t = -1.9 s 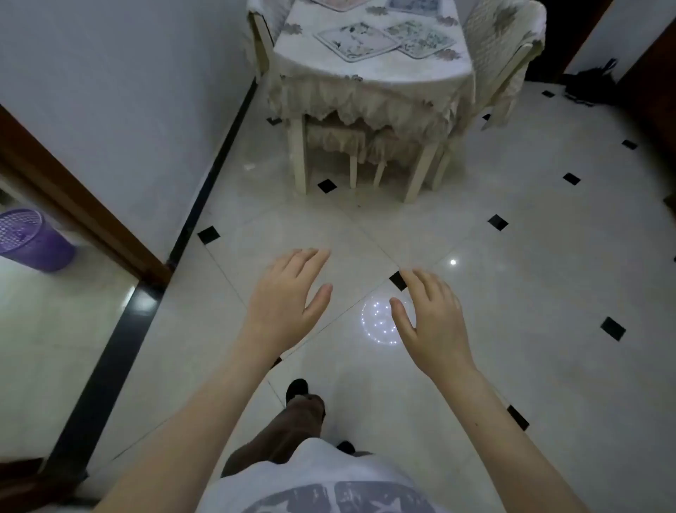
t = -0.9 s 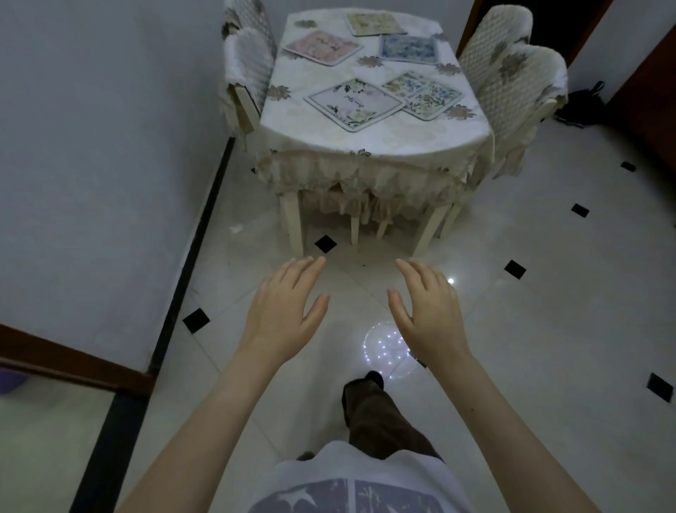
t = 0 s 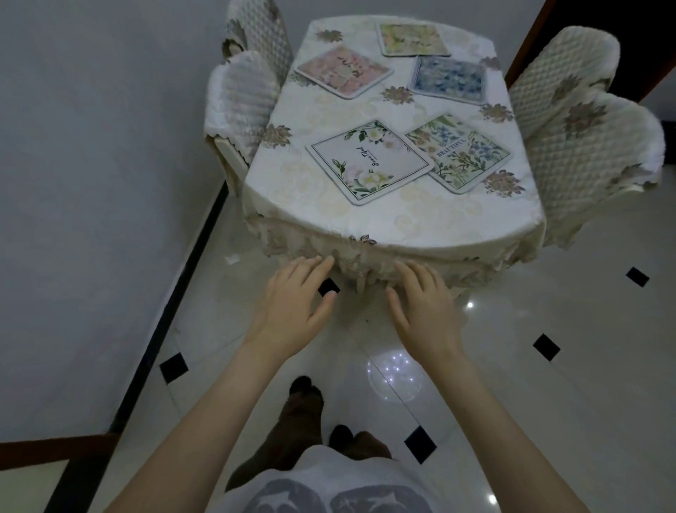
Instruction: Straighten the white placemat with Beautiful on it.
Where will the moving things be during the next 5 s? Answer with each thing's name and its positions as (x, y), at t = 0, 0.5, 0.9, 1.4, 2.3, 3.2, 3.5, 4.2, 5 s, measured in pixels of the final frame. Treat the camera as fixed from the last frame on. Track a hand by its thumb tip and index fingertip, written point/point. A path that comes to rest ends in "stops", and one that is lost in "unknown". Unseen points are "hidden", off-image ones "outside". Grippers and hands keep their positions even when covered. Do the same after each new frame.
white placemat with Beautiful script: (371, 161) (371, 161) (371, 161) (371, 161) (362, 156) (363, 153) (361, 152) (361, 150) (360, 130)
left hand: (331, 290)/(329, 260) (319, 177)/(323, 162) (323, 152)/(327, 142) (361, 125)/(360, 117) (336, 155)/(328, 146) (323, 147)/(313, 139) (321, 150)/(316, 151) (321, 153)/(317, 156) (318, 125)/(318, 127)
right hand: (393, 290)/(400, 270) (366, 193)/(376, 180) (367, 161)/(375, 154) (398, 131)/(402, 124) (391, 148)/(403, 138) (405, 155)/(405, 152) (384, 130)/(385, 121) (367, 117)/(359, 117) (400, 118)/(399, 118)

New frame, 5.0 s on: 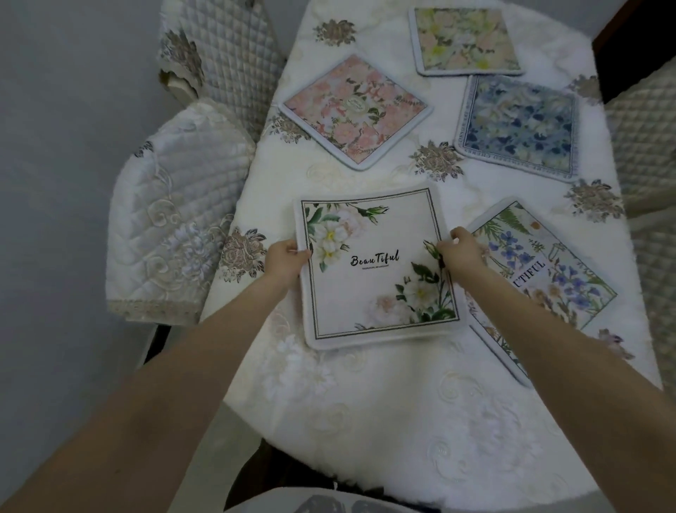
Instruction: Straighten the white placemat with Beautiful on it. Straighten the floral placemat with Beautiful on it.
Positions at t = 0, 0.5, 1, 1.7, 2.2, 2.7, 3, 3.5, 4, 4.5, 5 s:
white placemat with Beautiful script: (378, 264) (334, 256) (305, 257) (290, 244) (295, 254) (292, 249) stops
left hand: (309, 252)/(310, 251) (301, 215)/(294, 204) (296, 208)/(302, 198) (306, 184)/(315, 182) (307, 194)/(322, 180) (292, 229)/(319, 218) (297, 234)/(323, 221) (291, 383)/(330, 355) (372, 492)/(409, 461) (520, 455)/(535, 418) (627, 473)/(614, 422)
right hand: (445, 243)/(444, 238) (389, 278)/(401, 272) (331, 287)/(346, 290) (287, 304)/(293, 308) (289, 307)/(297, 322) (266, 273)/(306, 277) (284, 276)/(319, 278) (312, 429)/(358, 421) outside (558, 505)/(589, 489) outside

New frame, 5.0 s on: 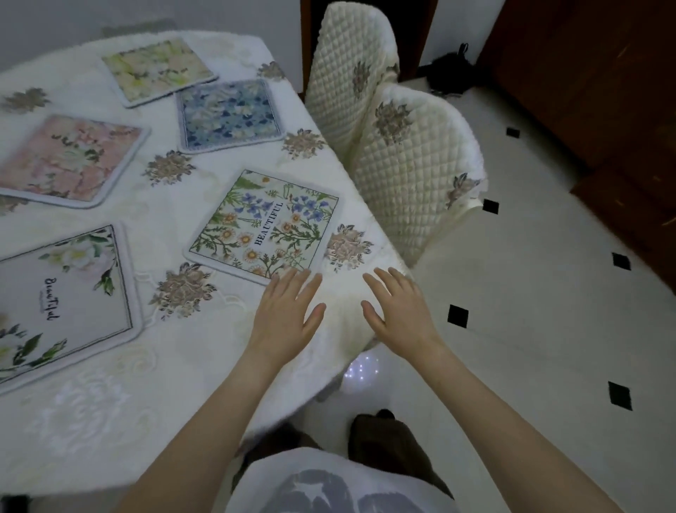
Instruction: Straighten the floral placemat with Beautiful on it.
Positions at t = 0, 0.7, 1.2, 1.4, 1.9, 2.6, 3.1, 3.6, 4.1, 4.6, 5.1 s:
wildflower placemat with BEAUTIFUL print: (267, 226) (267, 226) (267, 226) (267, 226) (272, 225) (287, 197) (297, 201) (299, 203) stops
left hand: (321, 302)/(315, 277) (320, 256)/(301, 241) (282, 227)/(260, 220) (272, 231)/(241, 227) (257, 255)/(217, 263) (290, 241)/(291, 239) (318, 237)/(313, 240) (315, 239)/(309, 247) (332, 222)/(292, 231) (312, 208)/(285, 211) (346, 183)/(315, 173)
right hand: (366, 303)/(369, 277) (350, 233)/(339, 215) (307, 187)/(295, 175) (293, 188)/(282, 173) (295, 186)/(287, 169) (282, 145)/(273, 148) (277, 149)/(269, 154) (284, 153)/(275, 155) (316, 185)/(278, 179) (296, 168)/(277, 162) (353, 157)/(337, 145)

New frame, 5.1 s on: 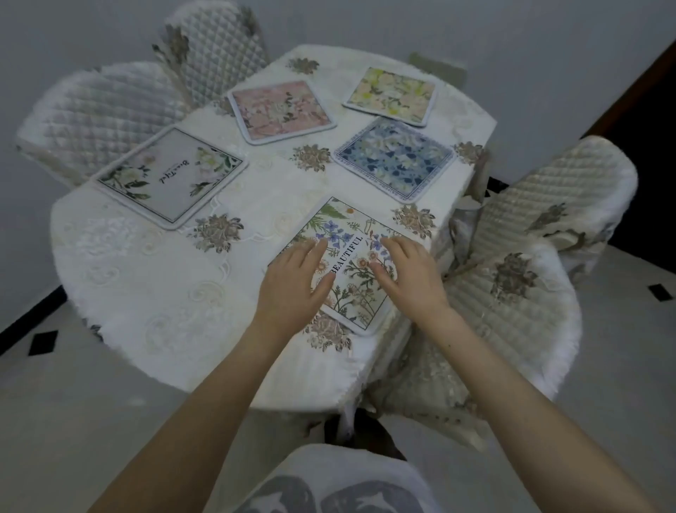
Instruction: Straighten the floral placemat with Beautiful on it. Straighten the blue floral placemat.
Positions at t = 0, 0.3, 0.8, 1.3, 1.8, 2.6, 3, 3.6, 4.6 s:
left hand: (331, 271)/(323, 240) (338, 358)/(340, 318) (490, 416)/(491, 365) outside outside (634, 180)/(604, 166) (604, 165)/(572, 158) (502, 142)/(477, 138) (398, 181)/(380, 186)
right hand: (375, 261)/(383, 240) (407, 369)/(424, 344) (568, 459)/(585, 432) outside outside (637, 169)/(618, 157) (596, 150)/(577, 142) (505, 123)/(489, 118) (427, 141)/(424, 130)

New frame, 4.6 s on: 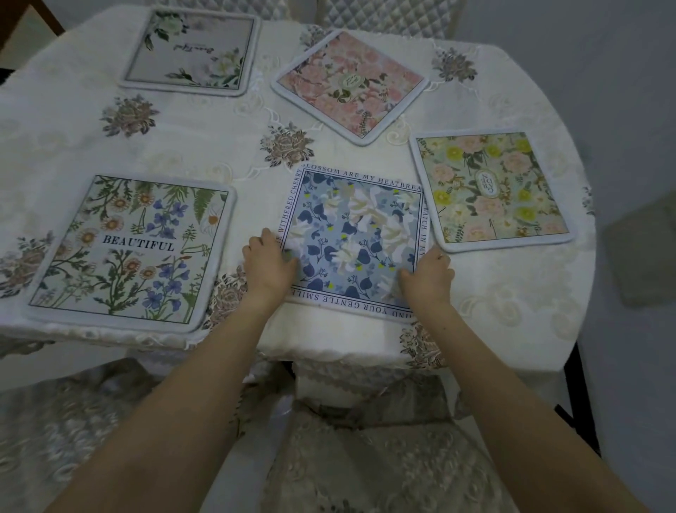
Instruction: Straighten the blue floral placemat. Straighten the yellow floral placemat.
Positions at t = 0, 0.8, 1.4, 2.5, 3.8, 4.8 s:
blue floral placemat: (354, 239) (373, 255) (404, 269) stops
left hand: (292, 258)/(268, 239) (291, 279)/(288, 275) (329, 294)/(325, 292) (374, 282)/(363, 257) outside outside
right hand: (405, 268)/(430, 256) (461, 279)/(457, 270) (491, 296)/(487, 284) (444, 285)/(448, 263) outside outside

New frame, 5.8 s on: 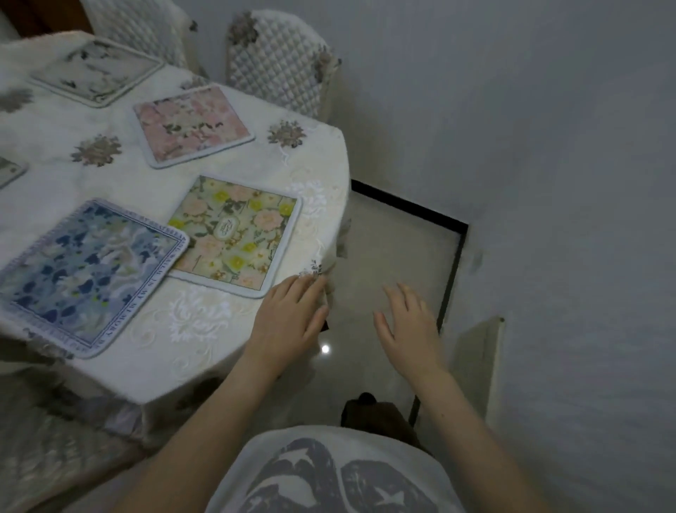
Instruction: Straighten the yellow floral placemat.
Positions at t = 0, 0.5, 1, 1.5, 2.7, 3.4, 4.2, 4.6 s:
yellow floral placemat: (229, 232) (229, 232) (229, 232) (230, 228) (273, 212) (269, 215) (267, 216) (253, 203)
left hand: (322, 305)/(321, 281) (305, 256)/(285, 242) (244, 216)/(225, 209) (211, 251)/(184, 263) (252, 237)/(244, 239) (272, 248)/(270, 272) (301, 235)/(293, 248) (246, 234)/(242, 236)
right hand: (379, 312)/(388, 288) (347, 234)/(341, 214) (277, 187)/(268, 176) (242, 179)/(240, 179) (305, 171)/(306, 172) (240, 179)/(225, 175) (236, 179)/(229, 172) (249, 154)/(251, 151)

